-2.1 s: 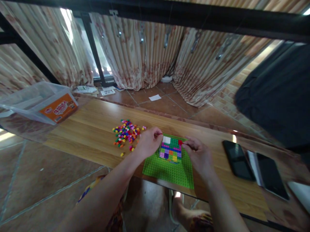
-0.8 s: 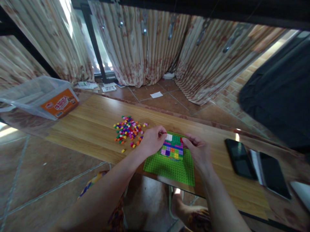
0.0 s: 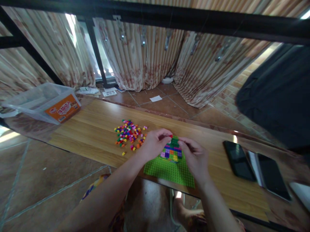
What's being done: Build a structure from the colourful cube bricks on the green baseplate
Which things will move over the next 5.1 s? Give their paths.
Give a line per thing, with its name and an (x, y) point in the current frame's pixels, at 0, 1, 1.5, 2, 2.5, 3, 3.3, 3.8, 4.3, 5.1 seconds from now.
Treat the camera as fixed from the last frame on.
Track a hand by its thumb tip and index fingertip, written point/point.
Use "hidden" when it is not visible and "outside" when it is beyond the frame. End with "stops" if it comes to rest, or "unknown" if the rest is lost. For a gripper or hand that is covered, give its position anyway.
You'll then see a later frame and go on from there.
small purple cube brick: hidden hidden hidden hidden hidden hidden hidden (135, 143) (170, 149) (182, 147)
left hand: (170, 139)/(173, 138) (164, 138)/(166, 136) (165, 139)/(167, 138) (164, 139)/(167, 138) (154, 132)/(158, 132) (126, 140)/(131, 140) (129, 150)/(135, 150) (133, 145)/(136, 147) (170, 152)/(172, 150) (160, 136)/(161, 134)
right hand: (180, 143)/(178, 140) (181, 147)/(180, 146) (180, 145)/(180, 145) (179, 145)/(183, 144) (189, 142)/(189, 145) (186, 144)/(186, 144) (184, 144)/(184, 144) (185, 143)/(184, 143) (173, 154)/(169, 149) (183, 147)/(182, 146)

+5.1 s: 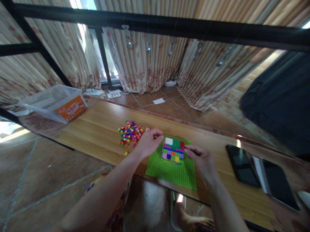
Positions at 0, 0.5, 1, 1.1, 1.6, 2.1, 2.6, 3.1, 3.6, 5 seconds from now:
small purple cube brick: (184, 149) (184, 149) (183, 147) (183, 147) (182, 147) (192, 143) (182, 151) (182, 147) (182, 149) (183, 150)
left hand: (162, 137)/(163, 136) (167, 141)/(169, 139) (167, 140)/(170, 140) (167, 140)/(170, 141) (166, 140)/(170, 141) (162, 137)/(165, 139) (161, 143)/(162, 140) (167, 152)/(166, 144) stops
right hand: (185, 149)/(184, 148) (183, 148)/(183, 147) (183, 147)/(184, 147) (183, 147)/(184, 147) (182, 145)/(183, 146) (193, 143)/(189, 146) (183, 150)/(183, 147) (182, 146)/(181, 145) (181, 148)/(182, 145) (183, 151)/(182, 148)

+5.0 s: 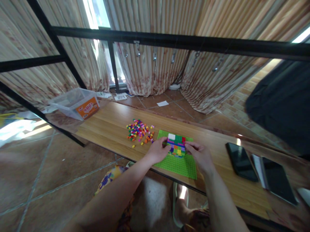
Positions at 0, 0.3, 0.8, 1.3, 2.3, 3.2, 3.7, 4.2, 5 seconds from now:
left hand: (170, 147)/(170, 141) (170, 146)/(170, 140) (170, 146)/(170, 141) (170, 146)/(171, 140) (170, 146)/(171, 141) (170, 146)/(171, 141) (170, 146)/(171, 141) (171, 146)/(172, 140) (144, 142)/(145, 142)
right hand: (184, 144)/(184, 144) (184, 143)/(183, 143) (185, 142)/(185, 141) (184, 143)/(184, 142) (185, 142)/(185, 141) (184, 141)/(186, 142) (189, 139)/(189, 142) (185, 139)/(186, 142) (190, 140)/(192, 141)

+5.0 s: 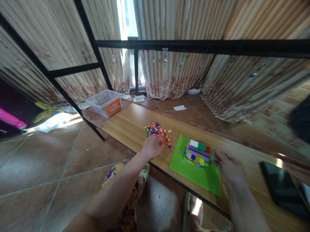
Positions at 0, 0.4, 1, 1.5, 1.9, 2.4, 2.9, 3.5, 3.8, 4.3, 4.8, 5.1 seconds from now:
small red cube brick: hidden hidden (192, 144) (192, 143) (190, 143) (190, 143) (191, 141) (191, 142) (191, 142) (163, 123) (149, 121) (150, 121)
left hand: (161, 145)/(162, 145) (165, 144)/(165, 144) (190, 143)/(195, 145) (190, 144)/(193, 143) (190, 144)/(191, 141) (191, 144)/(190, 140) (192, 141)/(191, 140) (193, 142)/(193, 141) (193, 143)/(193, 143) (163, 121)/(166, 126) (149, 120)/(152, 122) (151, 120)/(153, 121)
right hand: (215, 150)/(216, 151) (216, 150)/(216, 151) (217, 147)/(217, 149) (213, 147)/(210, 148) (212, 147)/(210, 148) (211, 147)/(210, 148) (211, 147)/(209, 148) (211, 148)/(210, 148) (211, 149)/(210, 148) (202, 144)/(200, 143) (170, 145)/(168, 143) (167, 145)/(167, 141)

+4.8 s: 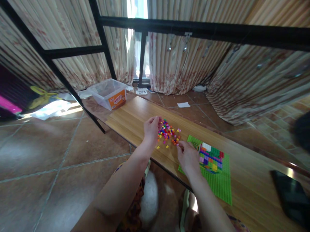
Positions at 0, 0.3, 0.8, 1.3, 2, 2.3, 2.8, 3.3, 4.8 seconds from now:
small red cube brick: (159, 118) (160, 118) (166, 120) (180, 128) (199, 149) (199, 150) (199, 150) hidden hidden
small orange cube brick: hidden hidden (171, 144) (192, 140) (206, 149) stops
left hand: (159, 117)/(162, 119) (161, 118)/(163, 119) (167, 119)/(167, 120) (180, 128)/(181, 129) (199, 152)/(204, 151) (199, 154)/(203, 151) (200, 153)/(203, 151) (199, 154)/(203, 149) (171, 144)/(173, 146)
right hand: (180, 146)/(176, 143) (175, 144)/(174, 140) (173, 144)/(172, 143) (193, 142)/(189, 141) (209, 151)/(206, 143) (210, 151)/(208, 143) (215, 149)/(215, 145) (210, 146)/(210, 144) (219, 146)/(216, 145)

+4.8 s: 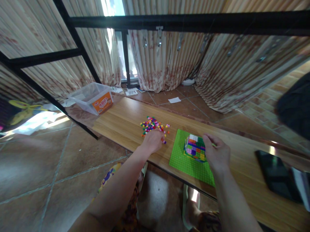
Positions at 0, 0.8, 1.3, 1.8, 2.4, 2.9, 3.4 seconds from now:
small orange cube brick: hidden (192, 141) (207, 143) (196, 142) stops
left hand: (161, 141)/(163, 142) (195, 143)/(195, 141) (184, 137)/(187, 136) (188, 142)/(192, 141) (188, 143)/(192, 143) (175, 135)/(179, 134) (154, 138)/(158, 137)
right hand: (205, 136)/(203, 135) (193, 145)/(189, 141) (208, 142)/(206, 142) (198, 142)/(197, 141) (197, 142)/(197, 141) (203, 141)/(203, 139) (206, 139)/(207, 137)

